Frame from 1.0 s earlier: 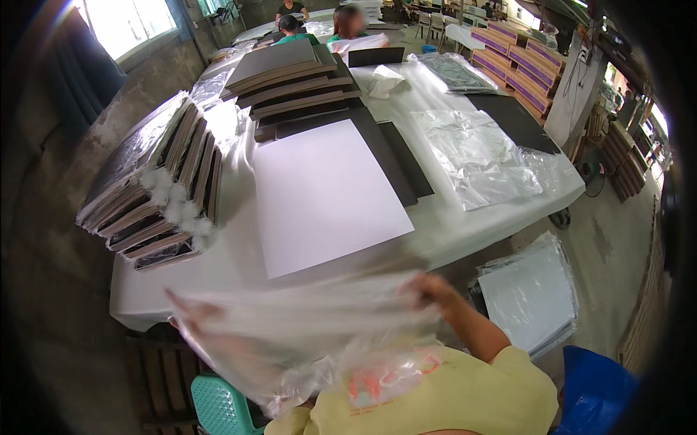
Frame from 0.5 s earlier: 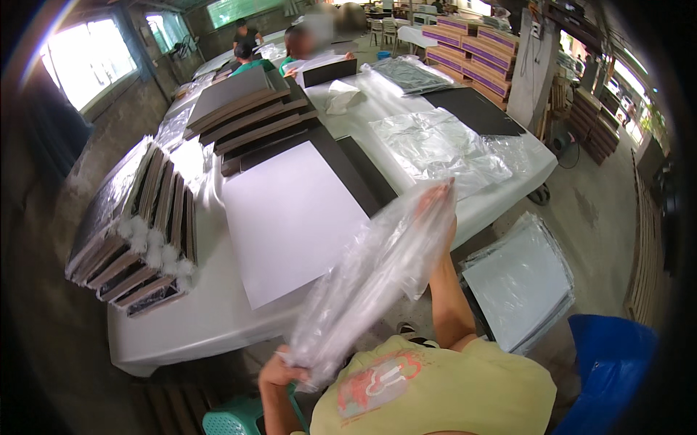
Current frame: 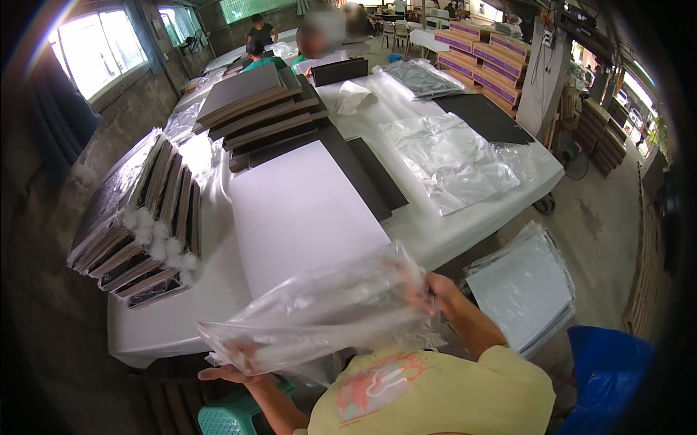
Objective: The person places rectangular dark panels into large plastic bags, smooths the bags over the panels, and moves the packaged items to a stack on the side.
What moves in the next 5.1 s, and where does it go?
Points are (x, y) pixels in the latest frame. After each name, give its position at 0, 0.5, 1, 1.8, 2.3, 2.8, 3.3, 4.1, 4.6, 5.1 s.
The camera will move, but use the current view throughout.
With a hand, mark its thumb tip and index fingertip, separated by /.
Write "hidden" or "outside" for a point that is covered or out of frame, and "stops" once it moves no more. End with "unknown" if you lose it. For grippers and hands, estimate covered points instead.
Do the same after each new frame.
rectangular panel with dark and white faces: (305, 215) (305, 215) (305, 215) (319, 248) (329, 246) (283, 174) (286, 137) (329, 273) (344, 270) (378, 263)
large clear plastic bag: (321, 310) (327, 290) (319, 298) (341, 311) (347, 299) (269, 213) (271, 140) (320, 249) (344, 271) (379, 263)
thin translucent plastic bag: hidden (296, 354) (288, 347) (305, 369) (307, 362) (244, 308) (276, 306) hidden hidden hidden
left hand: (207, 366)/(226, 346) (258, 306)/(246, 294) (257, 316)/(250, 302) (281, 331)/(273, 325) (280, 324)/(273, 319) (152, 256)/(145, 238) (206, 211)/(205, 219) (270, 325)/(260, 326) (285, 393)/(278, 382) (301, 357)/(294, 357)
right hand: (440, 283)/(407, 286) (399, 246)/(397, 229) (404, 253)/(399, 234) (429, 274)/(426, 259) (414, 248)/(412, 244) (466, 143)/(455, 126) (415, 129)/(417, 131) (430, 256)/(438, 262) (469, 330)/(471, 326) (432, 299)/(434, 279)

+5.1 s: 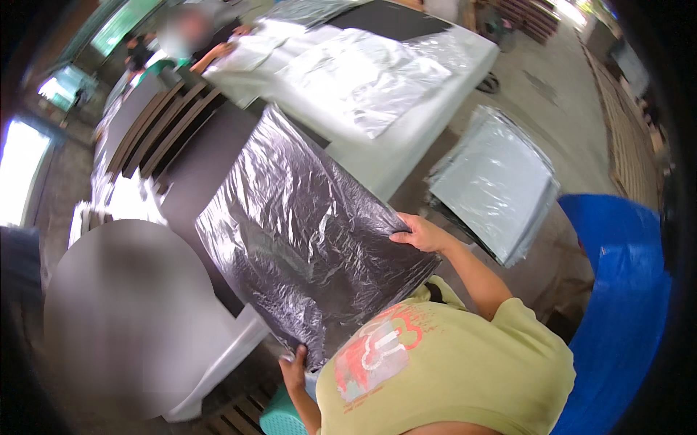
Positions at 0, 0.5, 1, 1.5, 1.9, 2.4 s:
rectangular panel with dark and white faces: (308, 239) (498, 186) (492, 183) (480, 201) stops
large clear plastic bag: (308, 239) (498, 186) (492, 183) (480, 201) stops
thin translucent plastic bag: hidden hidden (334, 296) (324, 290) (315, 279) (317, 282)
left hand: (301, 347)/(297, 347) (320, 309)/(320, 309) (289, 284)/(302, 278) (276, 268)/(278, 240) (296, 270)/(293, 268) (275, 281)/(278, 274)
right hand: (393, 238)/(387, 214) (512, 247)/(516, 241) (510, 223)/(519, 221) (307, 275)/(300, 262) (302, 255)/(305, 249) (300, 245)/(300, 242)

